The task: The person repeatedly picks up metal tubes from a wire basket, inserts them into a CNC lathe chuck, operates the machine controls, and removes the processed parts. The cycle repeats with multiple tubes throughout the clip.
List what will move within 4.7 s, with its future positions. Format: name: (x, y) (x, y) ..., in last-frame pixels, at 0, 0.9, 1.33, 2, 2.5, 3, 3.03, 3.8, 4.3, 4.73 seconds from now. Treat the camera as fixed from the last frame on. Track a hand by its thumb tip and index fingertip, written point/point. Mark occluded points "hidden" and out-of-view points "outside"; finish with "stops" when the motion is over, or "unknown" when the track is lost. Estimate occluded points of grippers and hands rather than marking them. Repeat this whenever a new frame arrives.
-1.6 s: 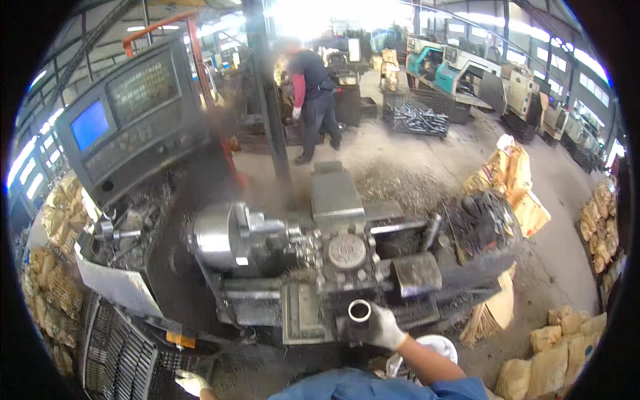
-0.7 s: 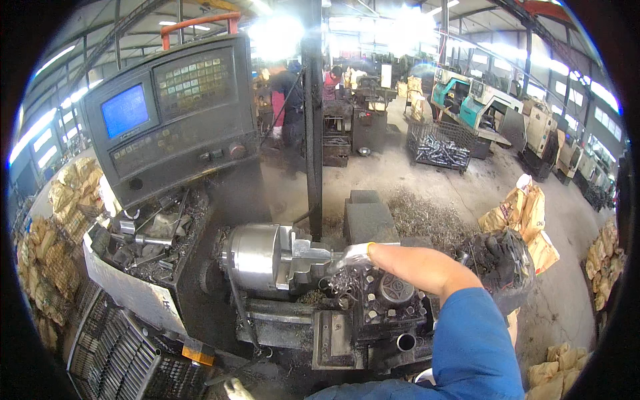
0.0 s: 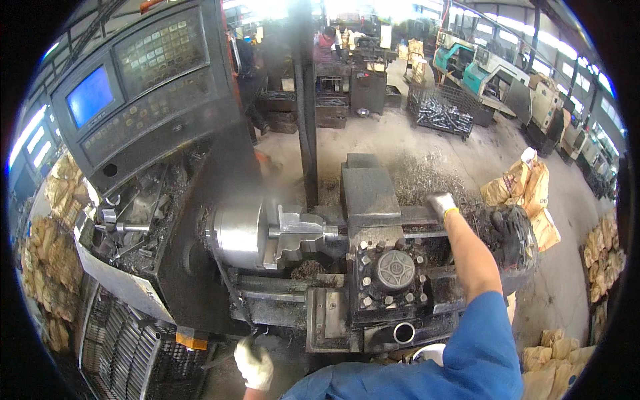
steel tube: (396, 334) (396, 334) (396, 334) (396, 334) (374, 294) (353, 232) (354, 233) (326, 230) (330, 236) (330, 236)
steel tube: (329, 232) (338, 232) (475, 224) hidden hidden hidden hidden hidden hidden hidden
left hand: (261, 348)/(250, 337) (329, 249)/(332, 224) (331, 245)/(333, 224) (335, 297)/(333, 284) (252, 346)/(250, 341) (205, 363)/(211, 362) (200, 361)/(208, 361) (190, 351)/(194, 347) (198, 279)/(183, 257) (196, 156)/(175, 126)
right hand: (420, 205)/(419, 202) (356, 249)/(353, 242) (469, 252)/(473, 247) (454, 332)/(455, 327) (404, 294)/(400, 268) (382, 242)/(379, 230) (381, 244)/(377, 231) (339, 232)/(329, 205) (480, 300)/(483, 296) (415, 357)/(414, 356)

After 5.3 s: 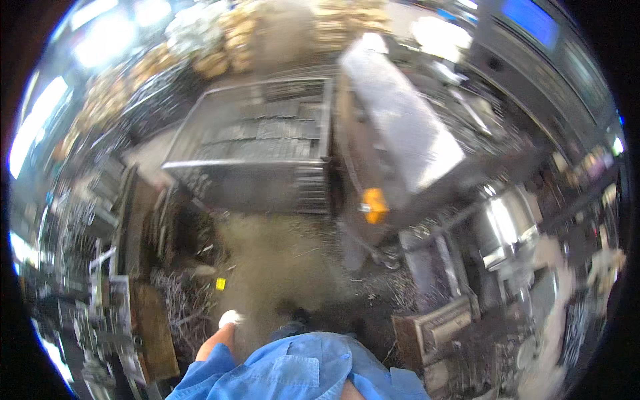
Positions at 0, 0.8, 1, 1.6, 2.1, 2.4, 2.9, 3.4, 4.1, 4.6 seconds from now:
tangle of metal shavings: hidden hidden hidden hidden (103, 346) (103, 346) (105, 347) (86, 344) (67, 328) hidden
left hand: (253, 316)/(248, 317) (235, 354)/(236, 357) (220, 340)/(222, 343) (220, 396)/(225, 396) outside outside (109, 346)/(113, 347) (88, 347)/(87, 345) (73, 338)/(76, 328) (90, 355)/(83, 353)
right hand: (397, 365)/(397, 364) (330, 273)/(331, 270) (312, 254)/(313, 252) (262, 248)/(263, 247) (186, 262)/(188, 264) (118, 265)/(116, 265) (85, 322)/(76, 324) (88, 333)/(80, 331) (68, 328)/(65, 322) (95, 344)/(92, 341)

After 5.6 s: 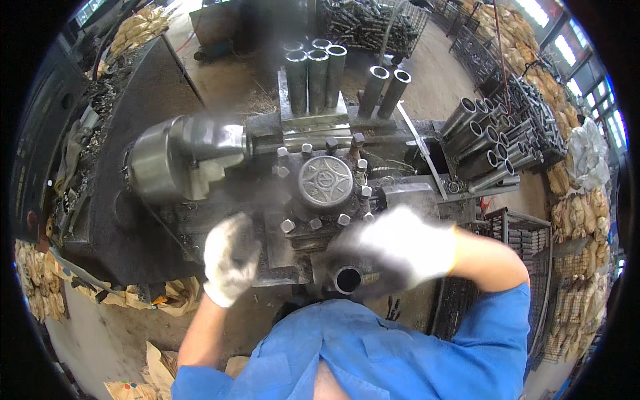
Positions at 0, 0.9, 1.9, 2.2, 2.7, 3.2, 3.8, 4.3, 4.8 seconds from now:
steel tube: (316, 135) hidden (321, 145) (350, 119) (459, 165) (389, 294) (271, 381) outside outside
steel tube: (345, 279) (285, 146) (253, 149) (253, 149) (253, 149) (253, 149) hidden hidden hidden
left hand: (254, 244)/(247, 223) (230, 319)/(229, 318) (159, 315)/(166, 315) (144, 315)/(138, 320) (59, 185)/(40, 171) (235, 312)/(226, 306) (306, 399)/(305, 396) outside/(396, 399) outside
right hand: (364, 285)/(334, 249) (322, 158)/(322, 142) (314, 151)/(296, 127) (361, 133)/(358, 115) (451, 163)/(469, 139) (382, 309)/(377, 285) (285, 389)/(270, 380) outside outside

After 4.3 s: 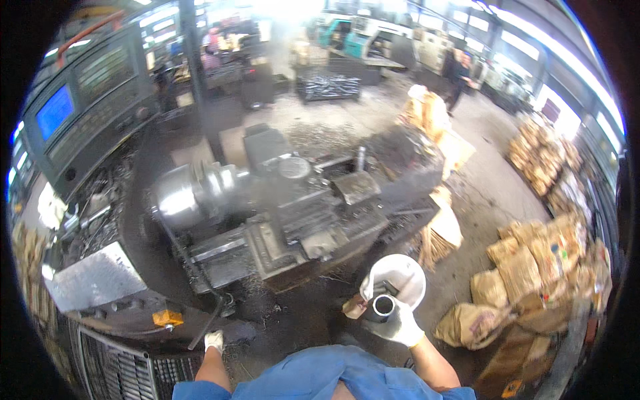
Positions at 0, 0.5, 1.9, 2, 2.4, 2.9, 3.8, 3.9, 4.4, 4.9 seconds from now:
steel tube: (240, 175) (240, 175) (240, 175) (240, 175) (234, 173) (257, 159) hidden hidden hidden hidden
steel tube: (379, 310) (311, 237) (315, 218) (315, 218) (315, 218) (315, 218) (315, 218) (312, 219) (253, 146) (257, 177)
left hand: (217, 330)/(219, 333) (165, 350)/(161, 361) (221, 293)/(211, 286) (228, 254)/(219, 236) (239, 194)/(233, 176) (240, 192)/(234, 174) (237, 186)/(230, 171) (238, 185)/(232, 170) (223, 271)/(216, 264) (166, 359)/(173, 353)
right hand: (360, 325)/(368, 304) (310, 248)/(310, 226) (300, 129)/(299, 128) (284, 143)/(282, 141) (248, 195)/(253, 191) (279, 173)/(278, 167) (349, 233)/(346, 213) (315, 238)/(314, 210) (288, 149)/(282, 139) (283, 179)/(277, 174)

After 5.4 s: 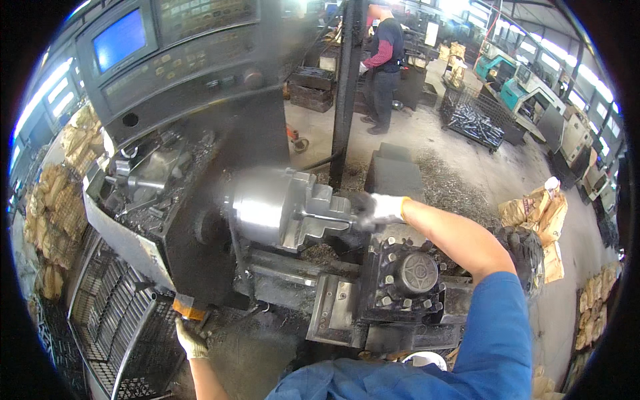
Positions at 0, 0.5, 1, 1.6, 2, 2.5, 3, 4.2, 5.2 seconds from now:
left hand: (176, 317)/(187, 315) (184, 319)/(177, 317) (222, 127)/(204, 90) (249, 380)/(243, 379) outside outside unknown
right hand: (361, 230)/(355, 202) (473, 232)/(479, 218) (460, 328)/(462, 326) (323, 338)/(316, 330) (244, 359)/(242, 358) (216, 362)/(216, 361) (216, 399)/(216, 394) (171, 329)/(175, 328) (149, 339)/(151, 336)

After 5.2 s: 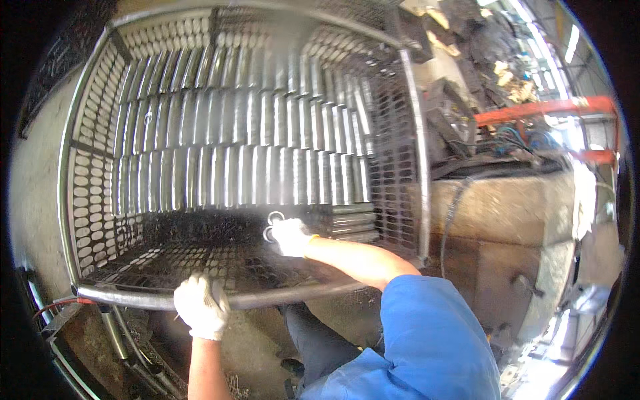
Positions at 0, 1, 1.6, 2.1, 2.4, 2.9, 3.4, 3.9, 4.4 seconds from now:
steel tube: (276, 220) outside outside outside outside outside outside outside hidden
steel tube: (272, 235) outside outside outside stops
left hand: (216, 285)/(207, 275) outside outside outside outside unknown
right hand: (273, 244)/(279, 240) outside outside unknown

